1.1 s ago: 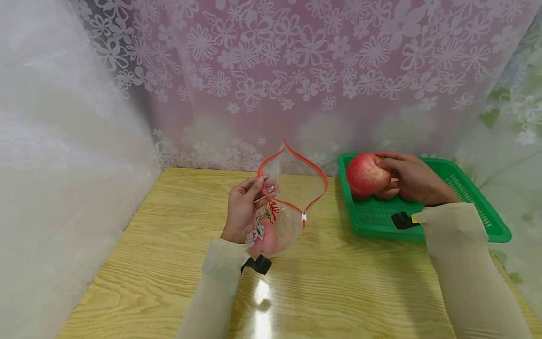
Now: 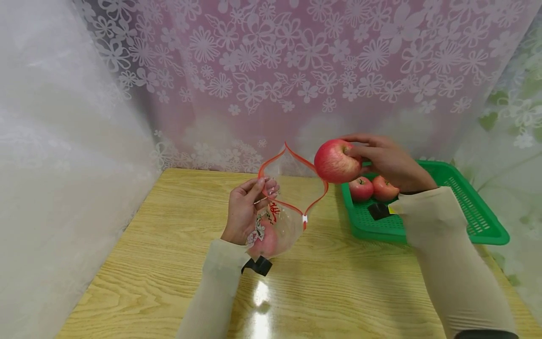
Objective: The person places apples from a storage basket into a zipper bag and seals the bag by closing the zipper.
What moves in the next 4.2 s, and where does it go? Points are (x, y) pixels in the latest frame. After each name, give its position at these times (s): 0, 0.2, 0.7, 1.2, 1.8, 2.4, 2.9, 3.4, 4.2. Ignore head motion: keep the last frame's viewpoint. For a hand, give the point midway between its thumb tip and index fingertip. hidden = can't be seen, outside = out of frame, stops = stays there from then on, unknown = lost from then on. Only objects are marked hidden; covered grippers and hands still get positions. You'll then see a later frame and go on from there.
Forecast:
clear zipper bag with red zip: (288, 204) (287, 204) (288, 204) (287, 205) (288, 205) (291, 218) (291, 217) (293, 218) (295, 213)
red-yellow apple: (337, 161) (331, 162) (318, 167) (310, 175) (308, 177) (286, 239) stops
right hand: (346, 145) (339, 145) (321, 152) (311, 160) (309, 163) (318, 158) (340, 151) (358, 149) (383, 146)

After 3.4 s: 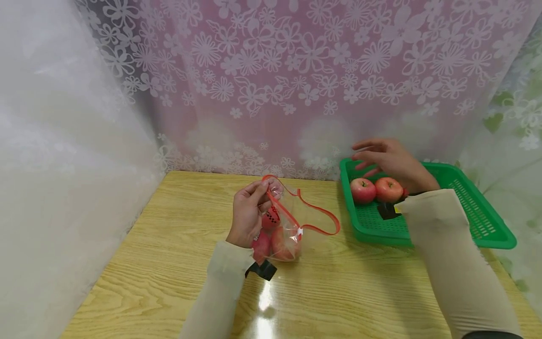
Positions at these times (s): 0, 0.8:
right hand: (358, 151) (384, 148)

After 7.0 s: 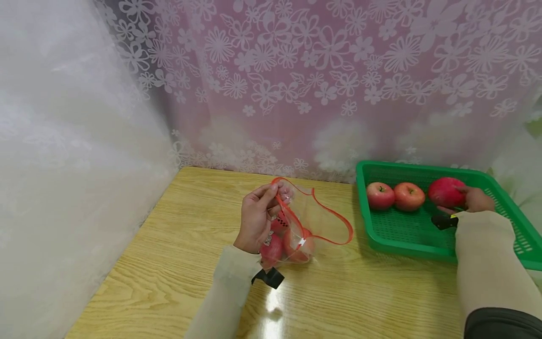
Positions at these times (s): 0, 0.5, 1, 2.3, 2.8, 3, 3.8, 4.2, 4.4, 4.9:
deep pink-red apple: hidden hidden hidden (451, 175) (450, 177) (445, 179) (433, 184) (423, 187) (419, 188) (406, 193)

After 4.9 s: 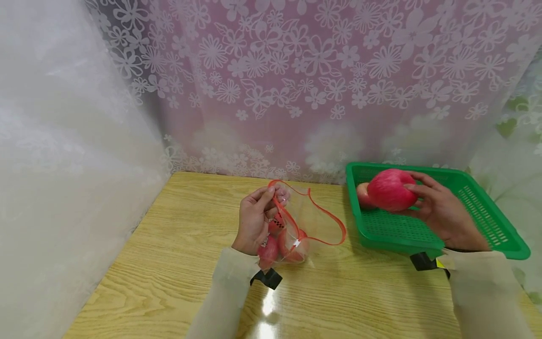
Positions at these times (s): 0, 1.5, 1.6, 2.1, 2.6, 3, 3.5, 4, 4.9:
deep pink-red apple: (392, 190) (352, 208) (348, 210) (337, 217) (330, 217) (326, 214) (318, 213) (312, 232) (312, 232)
right hand: (410, 180) (366, 193) (362, 196) (349, 200) (339, 202) (333, 199) (329, 196) (336, 196) (350, 194)

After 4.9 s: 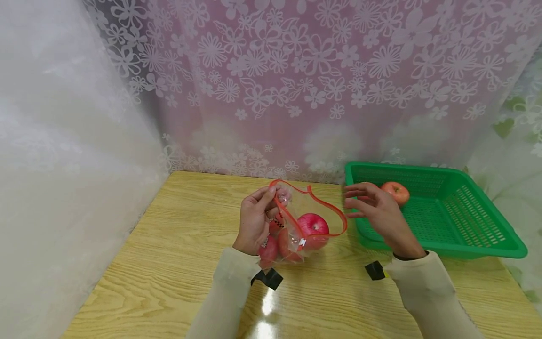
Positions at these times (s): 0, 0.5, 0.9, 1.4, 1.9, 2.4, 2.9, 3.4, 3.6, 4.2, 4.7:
right hand: (350, 193) (356, 191) (362, 189) (365, 189) (372, 187) (378, 185) (384, 182) (389, 179) (391, 178) (395, 178) (399, 178)

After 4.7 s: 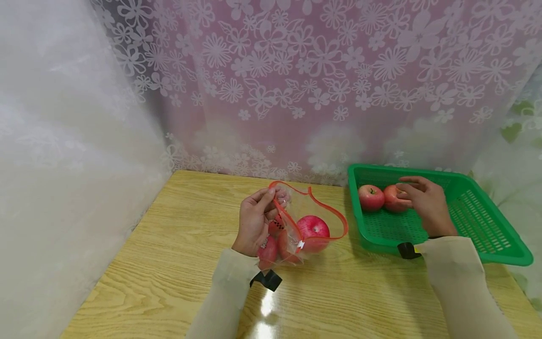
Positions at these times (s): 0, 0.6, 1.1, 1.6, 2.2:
right hand: (403, 181) (408, 182) (411, 182) (416, 181) (417, 182)

